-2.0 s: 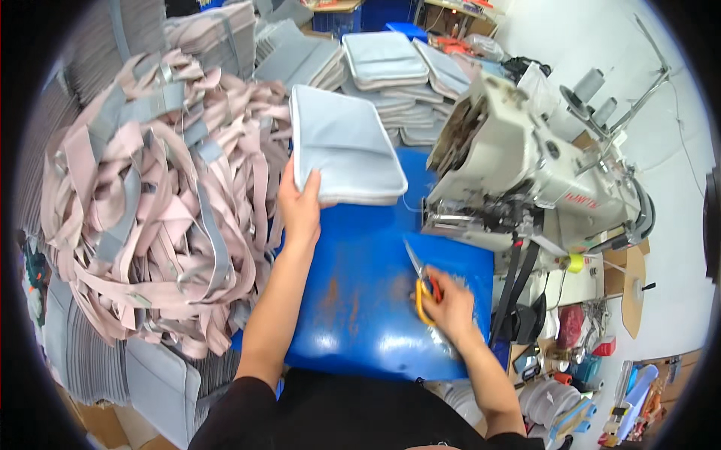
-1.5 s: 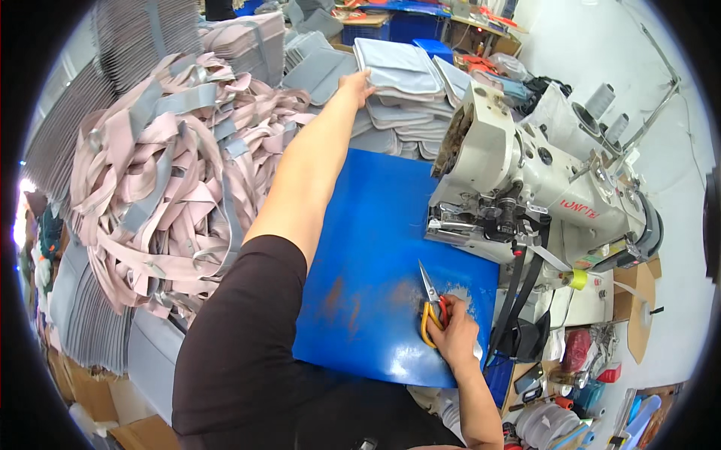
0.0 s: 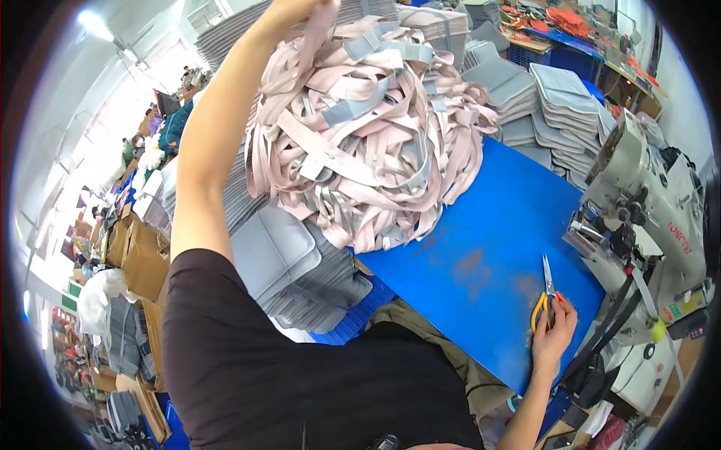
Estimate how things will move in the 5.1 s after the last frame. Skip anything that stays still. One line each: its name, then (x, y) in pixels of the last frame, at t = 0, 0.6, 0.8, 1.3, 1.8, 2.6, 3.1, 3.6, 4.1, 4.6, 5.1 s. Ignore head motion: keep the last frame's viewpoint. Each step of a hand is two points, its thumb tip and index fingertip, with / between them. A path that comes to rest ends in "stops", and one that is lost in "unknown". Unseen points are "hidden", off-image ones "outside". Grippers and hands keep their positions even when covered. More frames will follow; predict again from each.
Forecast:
scissors with yellow and red handles: (549, 295) (550, 296) (571, 313) stops
pink zipper loop: (313, 39) (293, 2) (331, 16) (506, 259) (513, 254) (555, 245) (521, 250) (523, 251) hidden hidden hidden
gray panel with mesh pocket and pink back: hidden hidden hidden hidden outside (508, 290) (488, 281) (490, 275) (509, 249) (516, 243) (523, 235)
right hand: (548, 315)/(557, 302) (547, 317)/(557, 305) (561, 296)/(568, 281) (528, 247)/(540, 229) (525, 255)/(526, 239) (537, 274)/(539, 273) (520, 286)/(523, 280) (520, 286)/(521, 276) (554, 251)/(547, 248) (566, 241)/(558, 239) (572, 235)/(566, 234)

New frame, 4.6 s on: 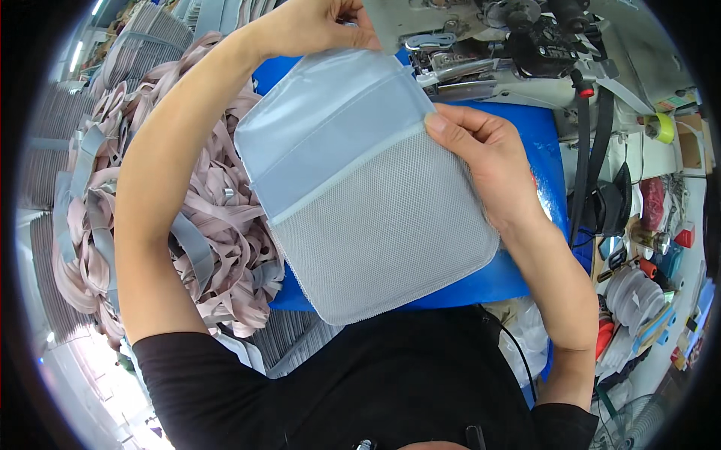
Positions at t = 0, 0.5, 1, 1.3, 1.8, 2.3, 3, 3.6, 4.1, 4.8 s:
pink zipper loop: hidden hidden hidden (449, 222) (415, 158) (435, 146) (448, 198) (423, 152) (444, 112) (447, 224)
gray panel with mesh pocket and pink back: (363, 186) (366, 158) (364, 133) (351, 109) (376, 71) (285, 116) (350, 139) (233, 215) (408, 245) (369, 142)
left hand: (365, 46)/(393, 25) (378, 19)/(405, 1) (360, 211)/(417, 170) (331, 194)/(419, 164) (324, 92)/(402, 72) (396, 138)/(422, 96) (358, 213)/(428, 175) (345, 115)/(373, 80) (442, 156)/(438, 91) (351, 218)/(439, 186)
right hand: (429, 122)/(418, 117) (435, 98)/(425, 96) (449, 111)/(431, 108) (449, 164)/(435, 137) (429, 110)/(418, 96) (428, 105)/(417, 95) (445, 138)/(428, 108) (431, 104)/(420, 94) (433, 111)/(420, 93) (452, 169)/(433, 143)

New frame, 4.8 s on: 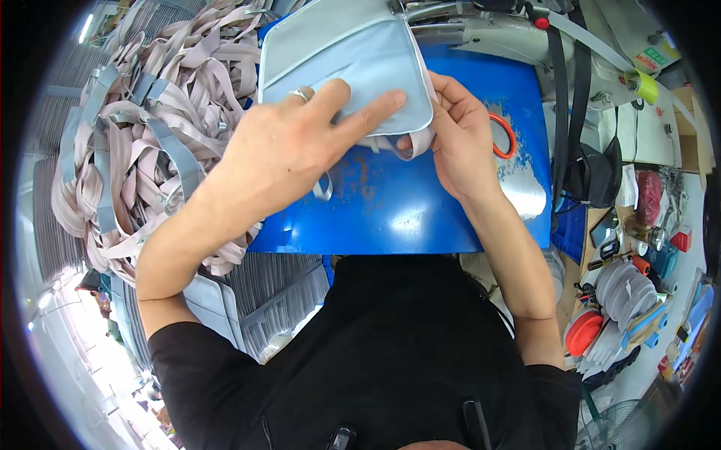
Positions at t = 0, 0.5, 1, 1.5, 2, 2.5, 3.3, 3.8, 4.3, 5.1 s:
pink zipper loop: (415, 144) (379, 109) (413, 126) (413, 107) (414, 94) (420, 122) (379, 62) (379, 65) hidden hidden
gray panel with mesh pocket and pink back: (344, 65) (370, 19) (291, 72) (348, 81) (356, 62) (335, 66) (342, 17) (290, 113) (333, 130) (382, 128)
left hand: (323, 131)/(402, 99) (329, 49)/(370, 27) (387, 69)/(378, 56) (369, 145)/(401, 91) (356, 119)/(384, 84) (394, 121)/(428, 97) (337, 61)/(378, 25) (347, 41)/(384, 22) (377, 45)/(387, 21) (374, 80)/(402, 46)
right hand: (420, 95)/(406, 77) (405, 47)/(399, 37) (406, 47)/(401, 37) (417, 149)/(415, 117) (420, 82)/(424, 52) (419, 104)/(409, 88) (390, 37)/(396, 31) (404, 46)/(401, 42) (402, 35)/(398, 37) (416, 74)/(404, 60)

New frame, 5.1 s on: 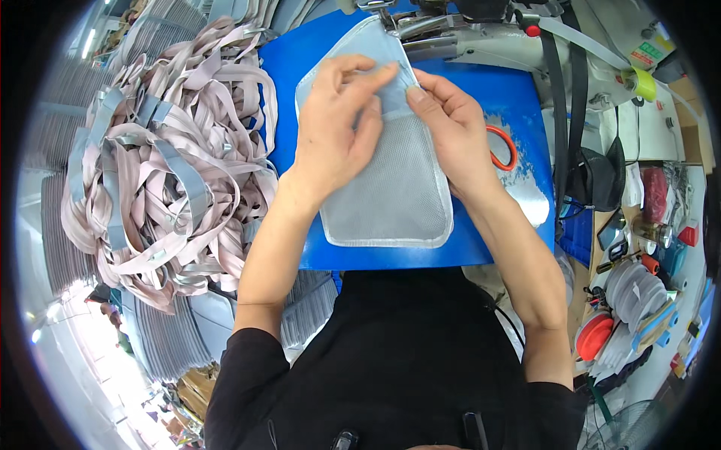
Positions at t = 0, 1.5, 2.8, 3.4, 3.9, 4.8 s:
scissors with yellow and red handles: (498, 143) (498, 143) (498, 143) (473, 158) (418, 118) (428, 127)
gray panel with mesh pocket and pink back: (381, 146) (339, 124) (307, 75) (307, 107) (304, 124) (276, 285)
plain gray fabric panel: (214, 321) (214, 321) (214, 321) (214, 321) (214, 321) (235, 347)
left hand: (370, 99)/(394, 64) (278, 130)/(269, 100) (271, 96)/(266, 84) (263, 134)/(270, 125) (269, 139)/(271, 127) (225, 306)/(218, 294)

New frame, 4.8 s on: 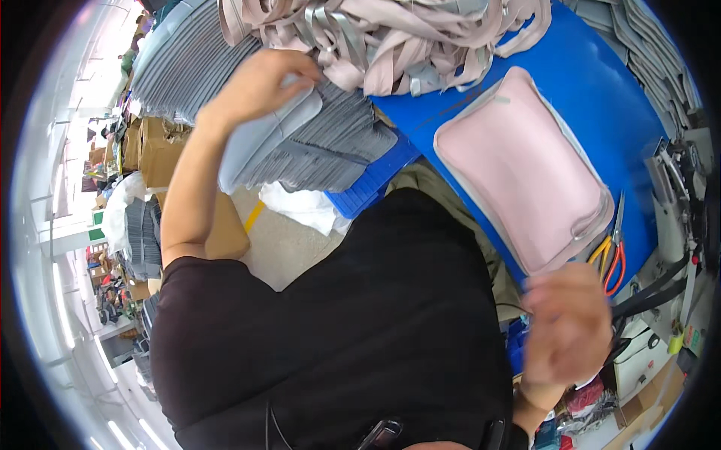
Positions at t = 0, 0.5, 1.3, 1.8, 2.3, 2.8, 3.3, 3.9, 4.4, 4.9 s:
gray panel with mesh pocket and pink back: (524, 169) (524, 169) (524, 169) (452, 106) (457, 118) (619, 150) (628, 177) (651, 205) hidden (666, 152)
plain gray fabric panel: (268, 135) (302, 132) (505, 210) (521, 183) (522, 194) (537, 198) (546, 207) (564, 215) (659, 197) (631, 147)
left hand: (312, 89)/(317, 72) (258, 176)/(287, 134) (527, 104)/(524, 124) (554, 96)/(544, 90) (544, 109)/(535, 101) (543, 115)/(541, 105) (543, 128)/(539, 115) (556, 130)/(546, 117) (667, 116)/(656, 92) (655, 104)/(670, 120)
right hand: (531, 321)/(534, 302) (455, 139)/(432, 124) (570, 208)/(567, 221) (580, 156)/(587, 165) (582, 163)/(585, 164) (595, 217)/(598, 214) (585, 229)/(599, 240) (591, 238)/(606, 258) (628, 224)/(620, 226) (645, 183)/(633, 182)

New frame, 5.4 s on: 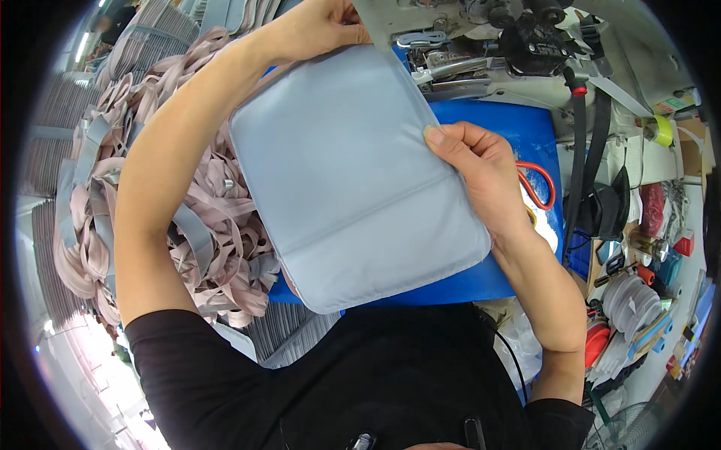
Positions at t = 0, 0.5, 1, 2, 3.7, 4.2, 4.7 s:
gray panel with mesh pocket and pink back: (290, 283) hidden hidden hidden (370, 132) (320, 134) (376, 116)
plain gray fabric panel: (358, 178) (358, 152) (364, 118) (323, 74) (329, 71) (314, 67) (323, 67)
left hand: (371, 35)/(387, 18) (390, 23)/(397, 10) (375, 5)/outside (413, 107)/(423, 102) (377, 119)/(359, 96) (388, 181)/(390, 178) (413, 160)/(410, 129)
right hand: (429, 133)/(425, 143) (432, 114)/(424, 119) (431, 92)/(421, 91) (422, 104)/(418, 101) (418, 79)/(410, 82) (408, 107)/(406, 103) (419, 109)/(410, 103)

